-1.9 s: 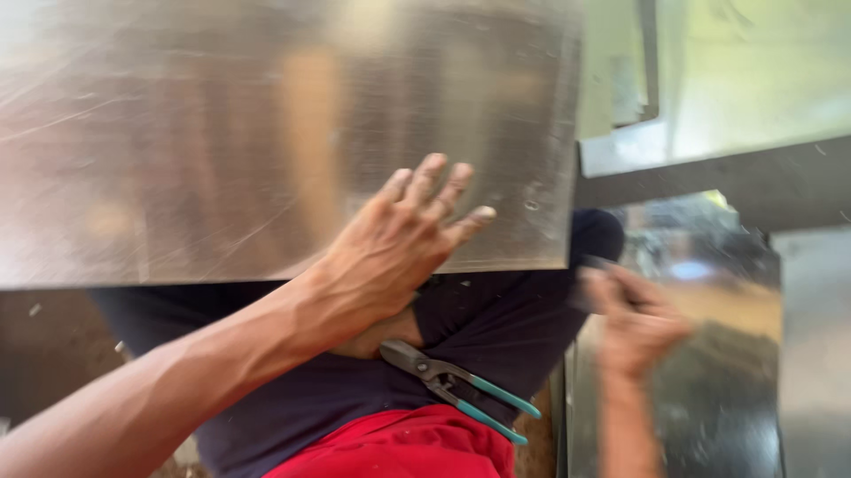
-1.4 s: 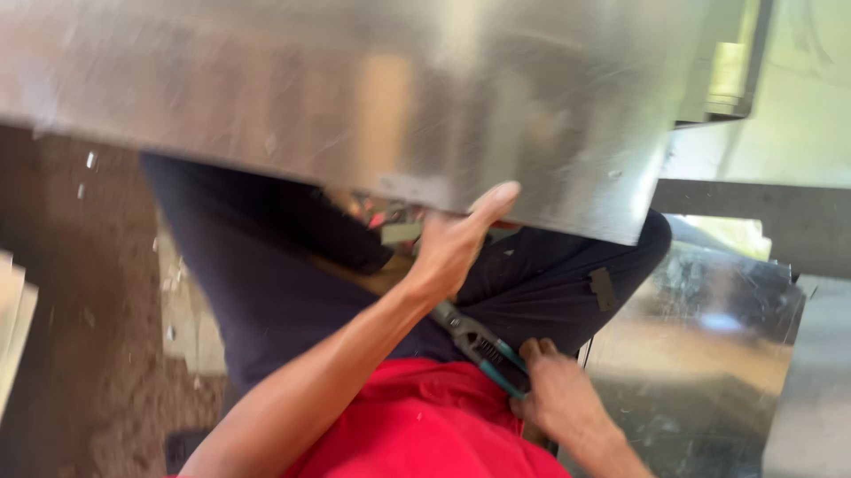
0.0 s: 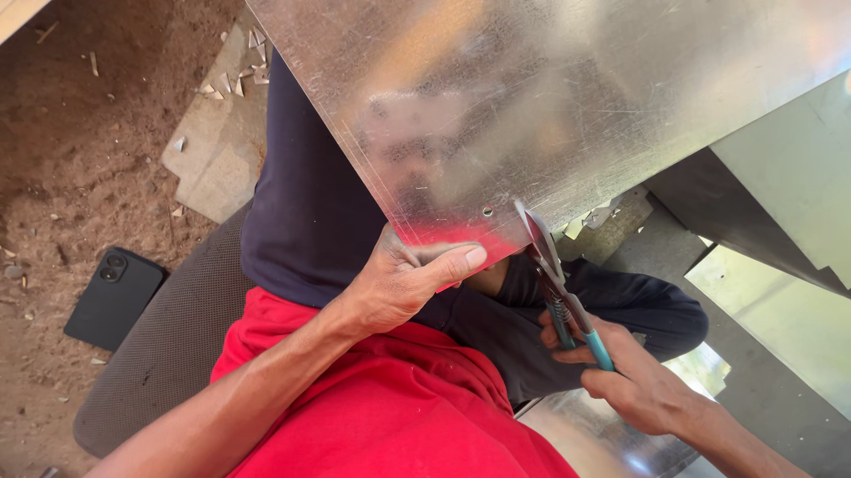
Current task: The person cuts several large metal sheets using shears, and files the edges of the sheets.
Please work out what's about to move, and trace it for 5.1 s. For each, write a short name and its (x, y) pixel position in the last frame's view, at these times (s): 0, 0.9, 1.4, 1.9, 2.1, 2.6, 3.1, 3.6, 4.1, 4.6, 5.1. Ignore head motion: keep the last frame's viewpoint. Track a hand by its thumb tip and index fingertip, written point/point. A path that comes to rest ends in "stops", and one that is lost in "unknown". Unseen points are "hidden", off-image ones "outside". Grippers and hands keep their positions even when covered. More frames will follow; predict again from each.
large shiny metal sheet: (512, 93) (599, 93) (658, 125) (625, 125) (610, 120) (621, 108) (628, 96) (636, 83) (639, 64) (605, 36) (668, 37)
teal-handled metal shears: (558, 285) (749, 339) (631, 344) (627, 329) (627, 327) (641, 328) (668, 319) (721, 312) (623, 397) (626, 396) (646, 407)
left hand: (477, 258)/(458, 279) (567, 235)/(565, 224) (658, 271)/(649, 266) (636, 268)/(629, 256) (620, 270)/(608, 259) (619, 278)/(608, 269) (621, 276)/(611, 274) (628, 275)/(623, 277) (709, 313)/(735, 292) (665, 262)/(707, 243) (649, 272)/(697, 226)
right hand: (593, 383)/(548, 321) (645, 411)/(591, 359) (516, 392)/(521, 329) (507, 383)/(511, 330) (506, 368)/(512, 333) (517, 358)/(521, 326) (536, 350)/(535, 318) (572, 335)/(564, 310) (527, 414)/(524, 404) (517, 408)/(521, 394) (532, 411)/(536, 396)

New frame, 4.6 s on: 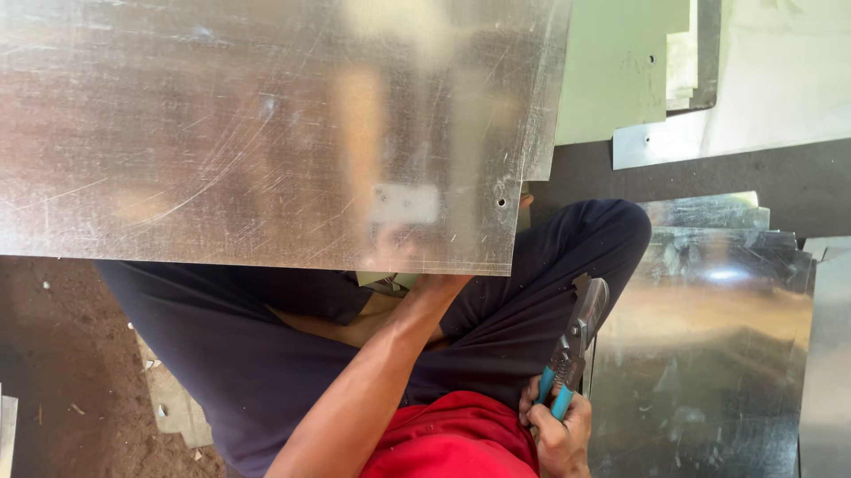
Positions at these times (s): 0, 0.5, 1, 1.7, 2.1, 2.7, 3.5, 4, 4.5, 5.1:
large shiny metal sheet: (279, 133) (277, 123) (414, 105) (472, 104) (396, 124) (210, 219) (162, 257) (156, 253) (183, 222) (236, 176)
teal-handled metal shears: (572, 348) (583, 348) (547, 307) (586, 289) (574, 314) (487, 328) (410, 335) (385, 335) (413, 333) (498, 332)
left hand: (515, 203)/(518, 167) (479, 247)/(462, 191) (559, 229)/(555, 219) (609, 228)/(606, 217) (571, 229)/(565, 229) (275, 366)/(253, 320) (240, 394)/(223, 330) (249, 399)/(240, 343) (268, 387)/(265, 354) (366, 277)/(374, 251)
right hand: (536, 410)/(531, 393) (546, 404)/(540, 388) (511, 379)/(490, 331) (538, 358)/(528, 335) (538, 386)/(522, 361) (550, 383)/(496, 338) (451, 378)/(450, 368) (431, 385)/(424, 374) (465, 384)/(457, 374) (488, 423)/(457, 377)

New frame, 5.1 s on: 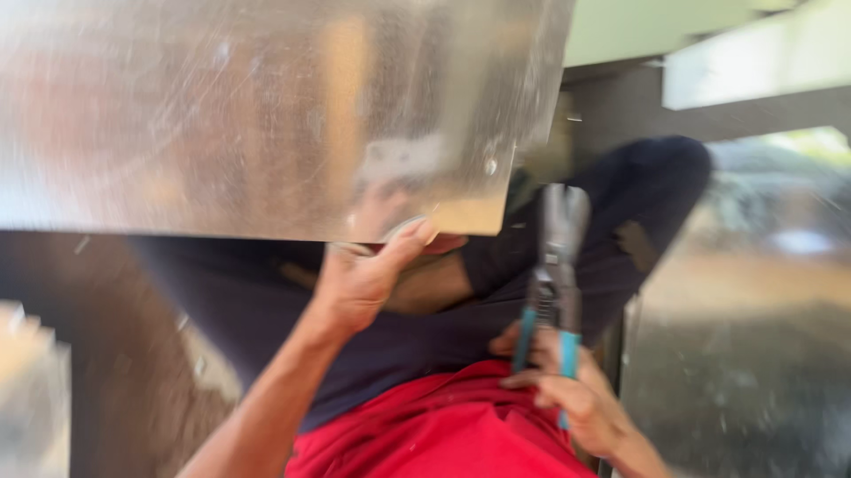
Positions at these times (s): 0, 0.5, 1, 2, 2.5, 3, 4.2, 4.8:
large shiny metal sheet: (279, 119) (357, 116) (335, 122) (372, 103) (394, 105) (376, 109) (369, 105) (294, 87)
teal-handled metal shears: (555, 292) (539, 276) (557, 294) (561, 276) (566, 260) (584, 275) (523, 264) (554, 332)
left hand: (418, 230)/(424, 203) (512, 208)/(521, 193) (468, 211)/(470, 192) (517, 193)/(505, 162) (562, 205)/(560, 193) (526, 203)/(503, 155) (541, 204)/(532, 193) (553, 177)/(550, 176)
right hand: (545, 384)/(508, 338) (523, 363)/(501, 327) (548, 379)/(512, 330) (538, 361)/(506, 298) (522, 341)/(509, 292) (621, 374)/(582, 314) (489, 366)/(480, 330) (547, 396)/(540, 386)

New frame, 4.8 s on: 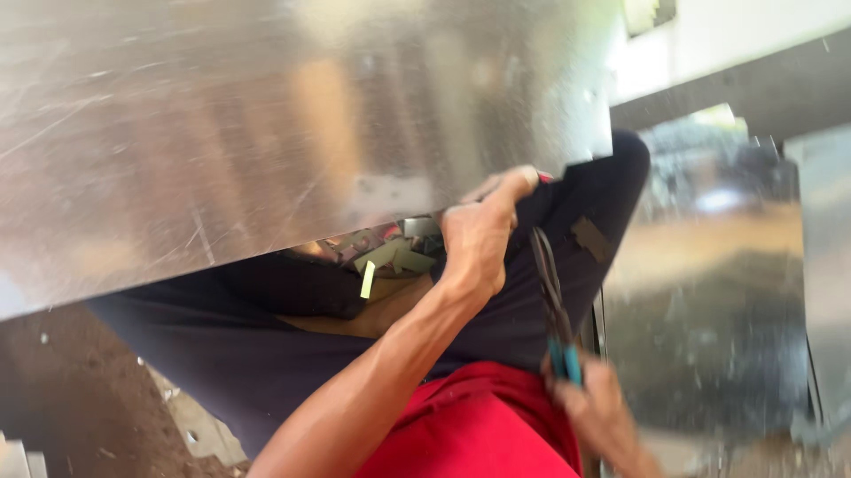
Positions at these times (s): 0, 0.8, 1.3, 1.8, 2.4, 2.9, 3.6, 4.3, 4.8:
large shiny metal sheet: (279, 126) (312, 69) (300, 57) (221, 120) (250, 132) (287, 126) (303, 113) (244, 110) (141, 168)
teal-handled metal shears: (556, 316) (589, 305) (593, 304) (531, 297) (453, 245) (466, 228) (494, 216) (510, 327) (298, 380)
left hand: (529, 171)/(526, 171) (573, 164)/(565, 169) (510, 209)/(492, 178) (285, 215)/(287, 207) (335, 199)/(346, 185) (338, 200)/(355, 190) (485, 160)/(480, 151) (337, 204)/(343, 193) (92, 308)/(107, 298)
right hand: (560, 379)/(551, 370) (576, 372)/(565, 367) (579, 365)/(573, 355) (547, 350)/(530, 339) (520, 317)/(497, 288) (544, 280)/(540, 274) (464, 312)/(450, 292) (546, 367)/(549, 349) (491, 135)/(496, 139)

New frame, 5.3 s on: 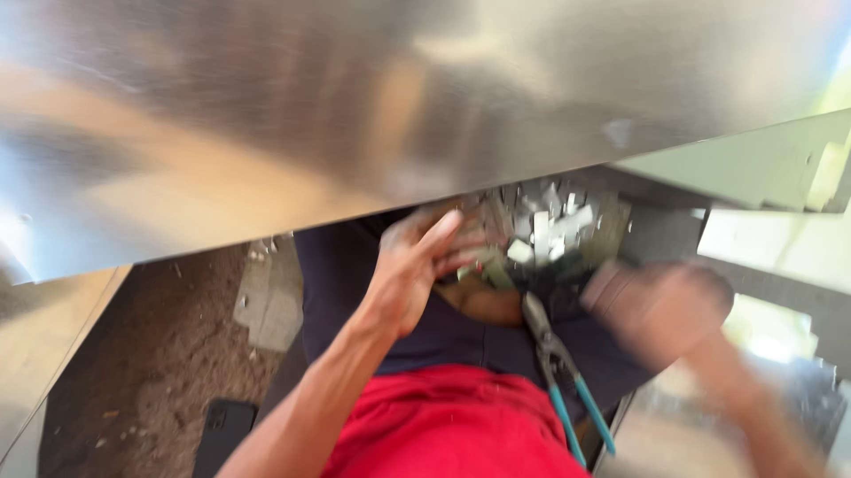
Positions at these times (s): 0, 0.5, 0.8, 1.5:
large shiny metal sheet: (386, 106) (358, 131) (355, 143) (355, 159)
teal-handled metal shears: (558, 365) (551, 363) (500, 301) (453, 202)
left hand: (429, 215)/(444, 203) (356, 211)/(367, 202) (430, 214)/(444, 207) (416, 224)/(433, 214)
right hand: (632, 323)/(654, 328) (593, 440)/(596, 395) (584, 386)/(569, 361) (600, 310)/(600, 306)

